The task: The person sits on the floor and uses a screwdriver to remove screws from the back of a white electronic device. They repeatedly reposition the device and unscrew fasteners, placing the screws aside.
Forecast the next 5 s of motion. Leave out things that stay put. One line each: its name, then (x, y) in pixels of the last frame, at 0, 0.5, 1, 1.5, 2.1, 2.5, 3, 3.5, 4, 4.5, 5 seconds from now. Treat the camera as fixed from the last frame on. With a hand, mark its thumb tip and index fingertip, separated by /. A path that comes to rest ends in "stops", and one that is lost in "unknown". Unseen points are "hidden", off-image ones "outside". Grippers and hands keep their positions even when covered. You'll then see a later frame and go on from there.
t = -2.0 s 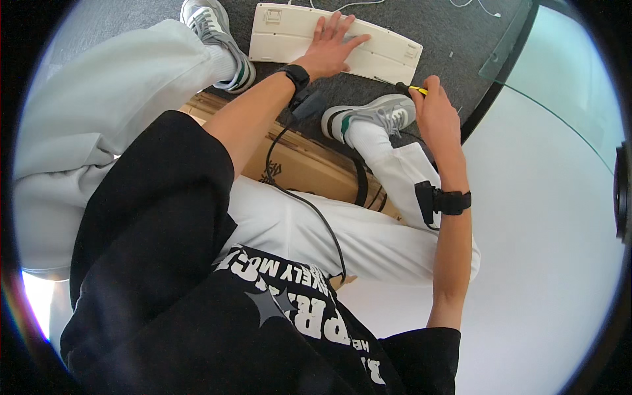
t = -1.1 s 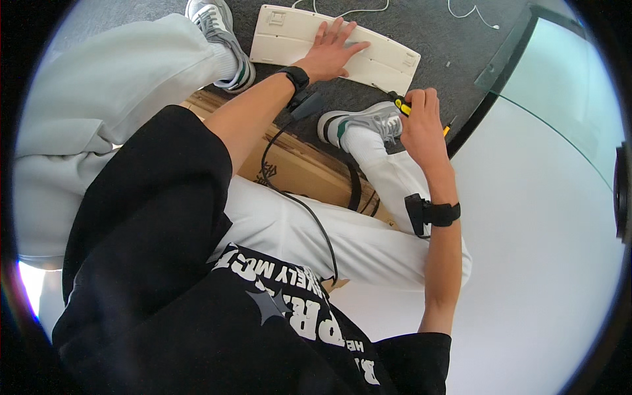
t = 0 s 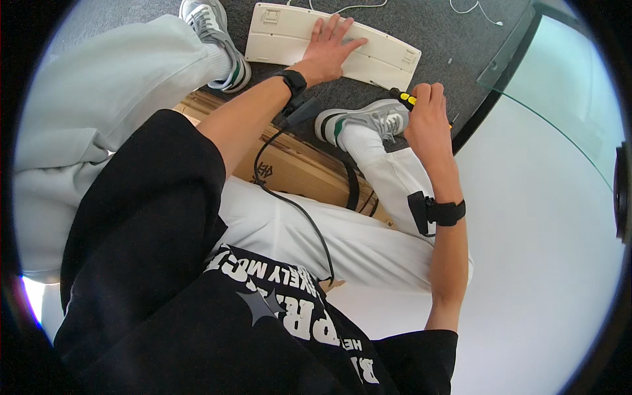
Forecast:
left hand: (334, 64)/(366, 41) (333, 64)/(365, 43) (334, 67)/(365, 41) (335, 68)/(365, 43) (335, 69)/(365, 43) (337, 69)/(362, 39) (337, 68)/(364, 39) (337, 69)/(363, 38) (337, 68)/(357, 44) (353, 66)/(349, 74) (351, 66)/(351, 72)
right hand: (415, 111)/(418, 95) (397, 99)/(416, 91) (396, 109)/(412, 95) (404, 104)/(419, 92) (396, 101)/(413, 91) (403, 105)/(422, 99) (407, 105)/(422, 98) (406, 113)/(421, 101) (405, 102)/(420, 92) (404, 94)/(421, 83) (410, 92)/(423, 81)

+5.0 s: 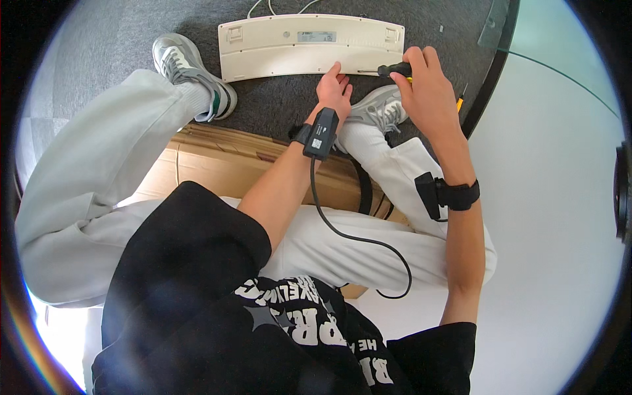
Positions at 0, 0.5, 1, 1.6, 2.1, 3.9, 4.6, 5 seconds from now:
white keyboard: (312, 45) (307, 44) (303, 52) (307, 57) (283, 90) (278, 101) (280, 101) (284, 100)
large black and yellow screwdriver: (389, 71) (389, 68) (399, 83) (410, 115) (356, 157) (346, 165) (347, 166) (351, 172)
left hand: (336, 62)/(339, 67) (335, 60)/(337, 66) (328, 73)/(330, 79) (319, 84)/(316, 90) (274, 118)/(262, 118) (267, 132)/(255, 135) (267, 136)/(250, 138) (271, 135)/(249, 134)
right hand: (396, 76)/(407, 60) (397, 72)/(407, 61) (418, 90)/(418, 71) (446, 128)/(443, 107) (405, 176)/(403, 150) (393, 181)/(390, 153) (384, 191)/(381, 160) (384, 191)/(392, 172)

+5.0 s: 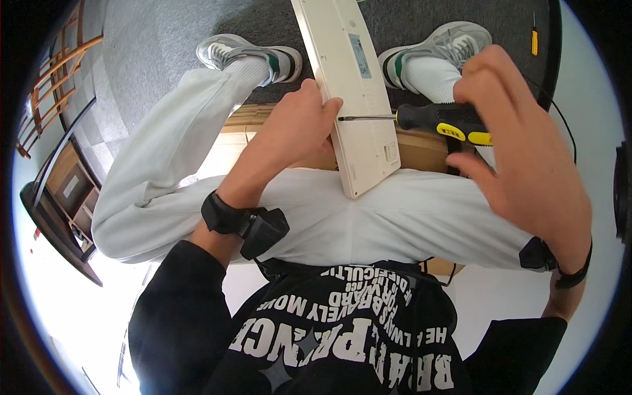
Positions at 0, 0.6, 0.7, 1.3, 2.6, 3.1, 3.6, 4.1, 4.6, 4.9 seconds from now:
white keyboard: (344, 65) (351, 64) (349, 64) (307, 101) (318, 114) (321, 115) (323, 115) (322, 115) (326, 117) (328, 116)
large black and yellow screwdriver: (417, 118) (417, 109) (414, 109) (430, 123) (427, 156) (435, 155) (437, 153) (440, 151) (438, 147) (446, 143)
left hand: (338, 100)/(319, 105) (366, 142)/(340, 108) (368, 142)/(350, 105) (294, 176)/(298, 135) (299, 191)/(275, 119) (305, 195)/(273, 130) (308, 192)/(282, 123) (316, 191)/(284, 127) (309, 200)/(286, 132) (319, 196)/(286, 130)
right hand: (461, 137)/(462, 109) (470, 127)/(451, 93) (470, 131)/(451, 92) (507, 171)/(490, 96) (497, 160)/(476, 137) (497, 190)/(480, 138) (494, 174)/(488, 124) (483, 152)/(477, 129) (460, 145)/(465, 112) (465, 150)/(473, 141)

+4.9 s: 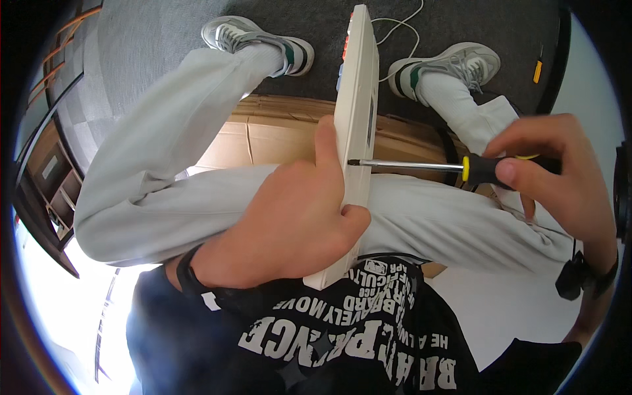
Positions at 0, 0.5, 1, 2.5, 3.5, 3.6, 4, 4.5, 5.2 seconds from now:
white keyboard: (360, 123) (356, 122) (355, 121) (362, 118) (342, 119) (339, 121) (351, 121) (375, 116) (370, 120)
large black and yellow screwdriver: (477, 170) (469, 166) (472, 170) (474, 173) (509, 176) (502, 182) (475, 174) (497, 163) (482, 192)
left hand: (347, 206)/(310, 131) (322, 204)/(321, 125) (319, 210)/(314, 128) (318, 213)/(316, 124) (345, 90)/(327, 68) (339, 93)/(325, 68) (356, 106)/(343, 66) (389, 96)/(373, 56) (375, 89)/(363, 56)
right hand: (495, 180)/(498, 171) (509, 179)/(512, 159) (498, 177)/(497, 165) (493, 203)/(480, 160) (529, 223)/(532, 178) (524, 225)/(527, 184) (508, 213)/(503, 174) (527, 203)/(520, 159) (518, 232)/(508, 183)

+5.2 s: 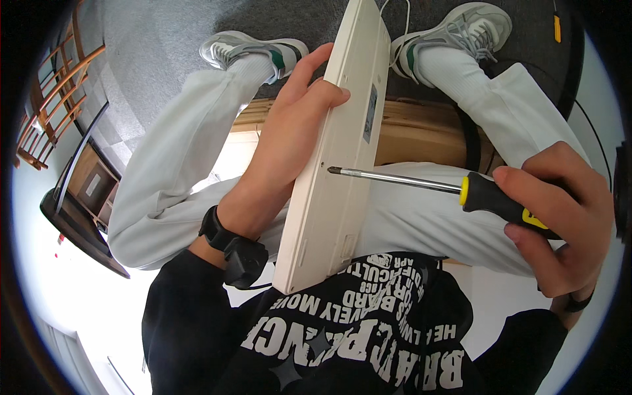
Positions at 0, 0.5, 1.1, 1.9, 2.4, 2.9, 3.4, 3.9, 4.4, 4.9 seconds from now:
white keyboard: (352, 120) (350, 119) (350, 119) (348, 117) (349, 116) (349, 117) (334, 115) (252, 21) outside outside
large black and yellow screwdriver: (477, 193) (470, 193) (467, 204) (464, 190) (462, 188) (461, 190) (488, 152) hidden hidden hidden
left hand: (343, 90)/(338, 52) (342, 90)/(336, 51) (342, 92)/(343, 52) (335, 97)/(339, 53) (337, 96)/(339, 53) (338, 100)/(337, 56) (331, 101)/(326, 58) (213, 30)/(214, 5) (113, 23)/outside (290, 5)/(265, 4)
right hand: (525, 242)/(506, 184) (517, 243)/(500, 181) (493, 232)/(488, 186) (495, 223)/(486, 174) (492, 229)/(482, 180) (488, 228)/(476, 187) (502, 191)/(497, 144) unknown

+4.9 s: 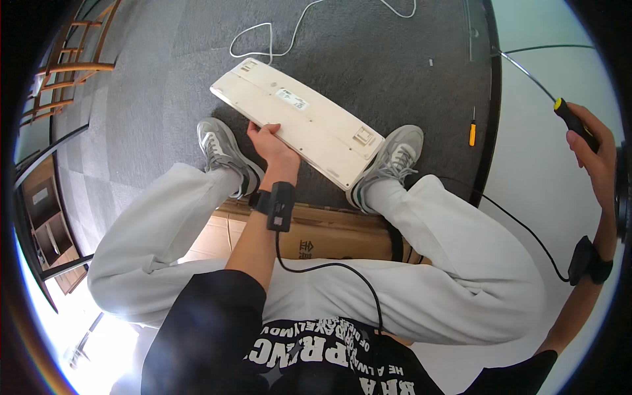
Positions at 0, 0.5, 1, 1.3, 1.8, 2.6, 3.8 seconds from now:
white keyboard: (294, 115) (291, 121) (292, 129) (292, 129) (290, 130) (300, 123) (300, 122)
large black and yellow screwdriver: (563, 109) (477, 98) (434, 82) (418, 87) (401, 79) (403, 79) (500, 62)
left hand: (275, 124)/(256, 114) (275, 128)/(272, 122) (268, 134)/(276, 135) (268, 131)/(269, 133) (266, 132)/(267, 134) (312, 83)/(306, 84) (245, 79)/(244, 81)
right hand: (568, 130)/(568, 108) (489, 115)/(482, 97) (441, 94)/(437, 82) (424, 97)/(422, 86) (405, 89)/(404, 80) (402, 91)/(405, 83) (498, 76)/(499, 54)

